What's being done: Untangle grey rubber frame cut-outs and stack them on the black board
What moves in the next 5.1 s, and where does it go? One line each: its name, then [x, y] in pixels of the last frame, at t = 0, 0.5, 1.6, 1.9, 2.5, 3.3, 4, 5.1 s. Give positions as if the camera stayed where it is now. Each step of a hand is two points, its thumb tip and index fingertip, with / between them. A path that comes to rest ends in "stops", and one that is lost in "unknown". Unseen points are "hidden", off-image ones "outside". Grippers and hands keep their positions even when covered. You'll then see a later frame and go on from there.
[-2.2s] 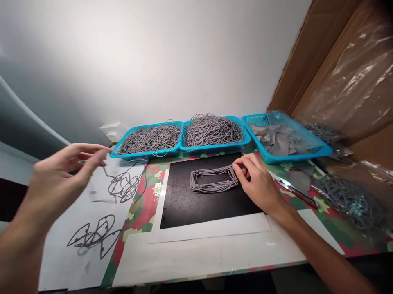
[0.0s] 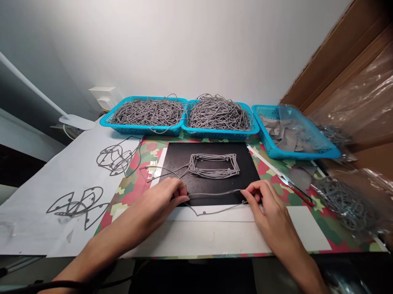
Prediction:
red-handled snips: [296, 189] [295, 189] [240, 189] [246, 185] [247, 187] [250, 185] [252, 184] [238, 154]
grey rubber frame cut-out: [214, 203] [216, 199] [214, 199] [214, 197] [214, 196] [216, 196] [216, 197] [210, 166]
left hand: [185, 195]/[180, 201] [192, 190]/[191, 188] [187, 194]/[183, 198] [185, 191]/[185, 192] [188, 186]/[188, 183] [184, 184]/[188, 185] [180, 177]/[190, 185] [193, 153]/[189, 156]
right hand: [244, 192]/[246, 198] [285, 184]/[291, 183] [235, 191]/[240, 192] [239, 186]/[241, 184] [240, 188]/[241, 189] [241, 186]/[243, 185] [236, 187]/[240, 187] [228, 157]/[233, 162]

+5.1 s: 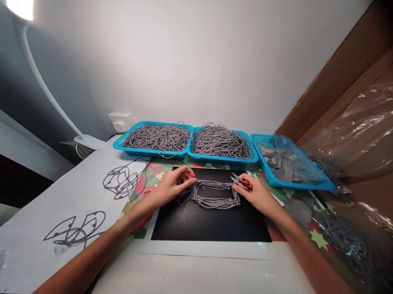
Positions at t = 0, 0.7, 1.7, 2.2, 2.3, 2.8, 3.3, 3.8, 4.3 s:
red-handled snips: [241, 182] [249, 180] [224, 229] [250, 222] [249, 220] [241, 219] [245, 218] [247, 220] [242, 220]
grey rubber frame cut-out: [181, 198] [180, 197] [191, 238] [211, 238] stops
left hand: [199, 179]/[194, 181] [184, 203]/[175, 199] [205, 244]/[197, 243] [199, 244]/[196, 237] [197, 236]/[192, 233] [193, 226]/[184, 230] [191, 225]/[181, 229] [186, 231]/[181, 235] [191, 224]/[182, 230]
right hand: [232, 184]/[236, 188] [238, 178]/[244, 182] [201, 260]/[205, 247] [229, 233]/[245, 237] [231, 229]/[247, 236] [230, 224]/[234, 222] [232, 221]/[240, 226] [237, 224]/[243, 228] [230, 225]/[240, 228]

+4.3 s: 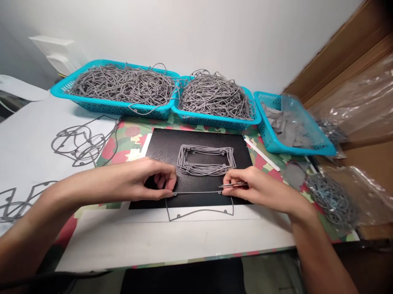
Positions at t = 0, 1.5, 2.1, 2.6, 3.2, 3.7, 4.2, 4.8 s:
red-handled snips: [235, 185] [249, 147] [247, 148] [250, 150] [245, 208] [237, 194] [251, 200] [232, 193]
grey rubber frame cut-out: hidden hidden [87, 143] hidden [192, 213] [191, 200] [203, 205] [195, 208]
left hand: [175, 192]/[165, 198] [140, 138]/[132, 142] [93, 114]/[91, 128] unknown
right hand: [221, 191]/[231, 194] [237, 141]/[236, 142] [237, 141]/[235, 143] [237, 141]/[235, 147] [214, 209]/[207, 205] [219, 188]/[214, 186] [236, 196]/[236, 193] [225, 191]/[227, 196]

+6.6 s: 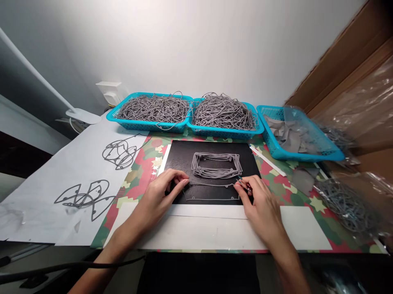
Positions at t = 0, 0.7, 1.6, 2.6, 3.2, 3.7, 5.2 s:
red-handled snips: [247, 189] [257, 163] [250, 161] [255, 167] [257, 169] [255, 167] [221, 214]
grey rubber frame cut-out: [212, 193] [218, 163] [216, 160] hidden hidden hidden hidden
grey rubber frame cut-out: hidden hidden hidden hidden [123, 150] [98, 147] [190, 197]
left hand: [186, 180]/[186, 182] [201, 148]/[195, 155] [198, 151]/[194, 156] [130, 161]/[126, 164] [131, 156]/[127, 163] [95, 120]/[98, 131] [172, 170]/[164, 178]
right hand: [239, 184]/[240, 190] [240, 159]/[244, 161] [236, 156]/[238, 157] [242, 160]/[246, 165] [243, 161]/[247, 168] [243, 160]/[247, 168] [224, 210]/[221, 214]

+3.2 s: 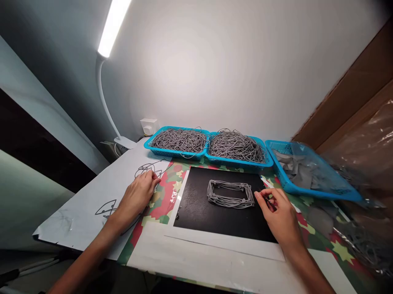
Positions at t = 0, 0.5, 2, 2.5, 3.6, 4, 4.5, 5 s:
red-handled snips: [270, 201] [268, 199] [236, 245] [217, 245] [227, 242] [240, 242] [254, 224] [251, 230]
grey rubber frame cut-out: [154, 172] [144, 170] [206, 222] [206, 220] [211, 224] [216, 222] [220, 222] [220, 227]
left hand: [158, 178]/[154, 183] [148, 151]/[145, 158] [193, 193]/[184, 201] [200, 198]/[198, 197] [207, 205]/[200, 206] [204, 198]/[200, 204] [200, 200]/[201, 207] [202, 211]/[199, 212]
right hand: [255, 191]/[259, 199] [256, 191]/[260, 198] [239, 241]/[235, 245] [215, 240]/[213, 253] [223, 246]/[224, 245] [249, 246]/[239, 250] [240, 220]/[249, 225] [244, 226]/[248, 233]

